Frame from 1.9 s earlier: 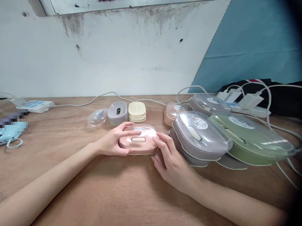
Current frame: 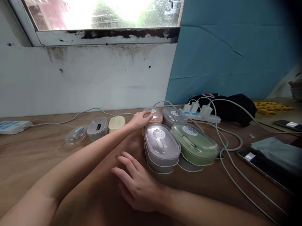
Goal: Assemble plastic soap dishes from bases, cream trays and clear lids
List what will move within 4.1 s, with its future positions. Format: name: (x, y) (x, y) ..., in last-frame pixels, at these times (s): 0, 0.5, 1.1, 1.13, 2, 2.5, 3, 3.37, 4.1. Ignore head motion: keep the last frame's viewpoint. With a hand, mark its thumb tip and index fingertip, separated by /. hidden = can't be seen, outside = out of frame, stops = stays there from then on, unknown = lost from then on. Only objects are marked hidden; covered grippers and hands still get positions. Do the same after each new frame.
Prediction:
cream tray: (117, 122) (117, 122) (117, 122) (117, 122) (117, 122) (119, 123) (117, 160) (116, 160) (113, 161)
left hand: (153, 116)/(151, 113) (147, 115)/(145, 117) (117, 163)/(122, 150) (115, 166)/(121, 152) (112, 160)/(117, 149) (121, 132)/(121, 130) (106, 177)/(109, 158) (106, 178)/(111, 145) (106, 135)/(100, 129)
right hand: (123, 184)/(113, 171) (123, 185)/(112, 171) (125, 178)/(122, 157) (124, 178)/(122, 157) (123, 178)/(117, 162) (124, 178)/(117, 162) (129, 170)/(121, 154) (128, 170)/(124, 150) (126, 171)/(122, 152)

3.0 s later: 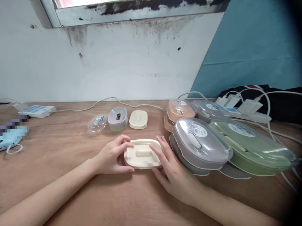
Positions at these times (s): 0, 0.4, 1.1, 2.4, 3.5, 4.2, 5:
gray soap dish base: (118, 117) (118, 117) (119, 116) (120, 111) (139, 151) stops
green soap dish base: hidden hidden hidden (131, 115) (131, 115) (129, 112) (124, 119)
clear lid with sticker: (97, 122) (97, 122) (97, 122) (97, 122) (97, 122) (97, 122) (104, 120)
left hand: (133, 170)/(134, 150) (132, 170)/(136, 137) (127, 126)/(121, 119) (128, 121)/(120, 112) (128, 134)/(132, 126) (132, 116)/(127, 112) (113, 124)/(105, 116)

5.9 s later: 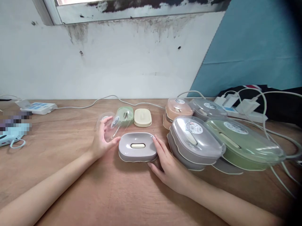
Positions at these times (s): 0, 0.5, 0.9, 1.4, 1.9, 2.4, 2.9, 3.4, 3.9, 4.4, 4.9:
gray soap dish base: (138, 148) (134, 149) (135, 151) (135, 152) (134, 154) (134, 153) (132, 154) (135, 152) (135, 152) (139, 147) (151, 140)
clear lid with sticker: (111, 127) (129, 138) (135, 145) (135, 146) (134, 148) (134, 147) (132, 148) (135, 146) (135, 146) (140, 141) (152, 133)
left hand: (120, 133)/(112, 115) (127, 152)/(127, 130) (130, 163)/(135, 139) (130, 167)/(136, 142) (129, 165)/(137, 141) (129, 171)/(138, 141) (120, 173)/(136, 142) (128, 172)/(138, 142) (127, 170)/(138, 138) (140, 163)/(141, 133) (141, 120)/(144, 116)
right hand: (152, 161)/(151, 136) (153, 160)/(152, 135) (152, 159)/(152, 134) (153, 160)/(148, 140) (150, 162)/(147, 140) (152, 161)/(147, 140) (151, 162)/(145, 140) (151, 159)/(147, 137) (150, 160)/(148, 137) (152, 160)/(149, 139) (154, 160)/(146, 141)

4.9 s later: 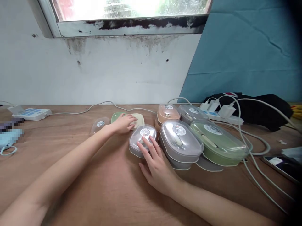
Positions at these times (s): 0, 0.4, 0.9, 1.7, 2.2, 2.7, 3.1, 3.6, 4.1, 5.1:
cream tray: (139, 120) (134, 121) (121, 125) (112, 158) (113, 158) (113, 158) (130, 152) stops
gray soap dish base: (142, 143) (141, 143) (142, 141) (142, 138) (148, 127) (148, 124) (145, 124) stops
green soap dish base: (117, 117) (117, 117) (117, 117) (117, 117) (117, 117) (117, 117) (117, 117) (117, 117) (111, 120) (121, 131)
clear lid with sticker: (143, 136) (143, 137) (143, 135) (143, 133) (148, 122) (148, 119) (145, 119) stops
left hand: (134, 125)/(137, 121) (131, 131)/(130, 131) (112, 135)/(114, 135) (121, 159)/(129, 133) (148, 136)/(149, 119) (150, 131)/(147, 113) (118, 168)/(125, 137) (118, 163)/(123, 138) (121, 132)/(120, 123) (118, 147)/(121, 127)
right hand: (145, 162)/(137, 144) (144, 162)/(138, 143) (146, 161)/(138, 142) (141, 170)/(129, 156) (136, 181)/(124, 165) (138, 179)/(127, 163) (146, 162)/(142, 164) (144, 161)/(140, 146) (143, 161)/(141, 144) (144, 162)/(140, 141)

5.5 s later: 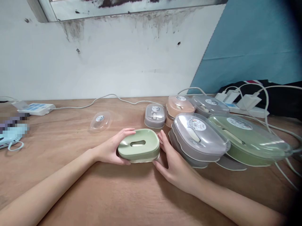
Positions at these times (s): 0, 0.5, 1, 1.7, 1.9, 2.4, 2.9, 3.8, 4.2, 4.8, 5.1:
cream tray: (142, 159) (139, 146) (139, 146) (140, 147) hidden hidden hidden hidden hidden hidden hidden
green soap dish base: (139, 144) (140, 147) (139, 147) (140, 148) (140, 148) (140, 149) (141, 151) (138, 148) (138, 149) (135, 139) (150, 104)
clear lid with sticker: (100, 121) (100, 121) (105, 120) (119, 122) (139, 141) (140, 143) (141, 145) (138, 143) (139, 144) (135, 134) (150, 99)
left hand: (129, 163)/(138, 133) (133, 165)/(141, 135) (111, 127)/(105, 117) (119, 131)/(119, 118) (128, 152)/(137, 131) (130, 159)/(142, 139) (132, 159)/(145, 139) (129, 159)/(139, 139) (129, 166)/(141, 143) (131, 152)/(132, 129) (154, 113)/(147, 96)
right hand: (155, 159)/(160, 129) (155, 160)/(149, 140) (156, 160)/(149, 138) (155, 160)/(155, 133) (154, 159)/(159, 131) (156, 159)/(155, 134) (155, 161)/(155, 136) (155, 159)/(153, 134) (154, 159)/(152, 136) (157, 157)/(155, 134) (157, 160)/(153, 136)

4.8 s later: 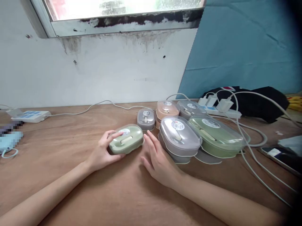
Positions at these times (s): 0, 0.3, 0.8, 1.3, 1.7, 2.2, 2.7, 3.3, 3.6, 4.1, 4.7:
green soap dish base: (126, 141) (141, 109) (149, 114) (148, 115) (148, 115) (148, 115) (148, 115) (148, 115) (152, 111) (134, 151) (132, 151)
clear lid with sticker: (126, 136) (140, 105) (149, 108) (148, 109) (148, 109) (148, 109) (148, 109) (148, 109) (151, 107) (134, 146) (123, 128)
left hand: (123, 152)/(124, 132) (144, 117)/(137, 102) (155, 122)/(140, 105) (145, 127)/(135, 113) (129, 160)/(134, 144) (126, 166)/(135, 149) (118, 144)/(122, 145) (141, 118)/(136, 106) (160, 115)/(143, 99) (126, 163)/(132, 131) (124, 141)/(118, 122)
right hand: (145, 156)/(143, 135) (145, 158)/(141, 137) (144, 162)/(137, 141) (144, 162)/(139, 141) (141, 168)/(134, 150) unknown

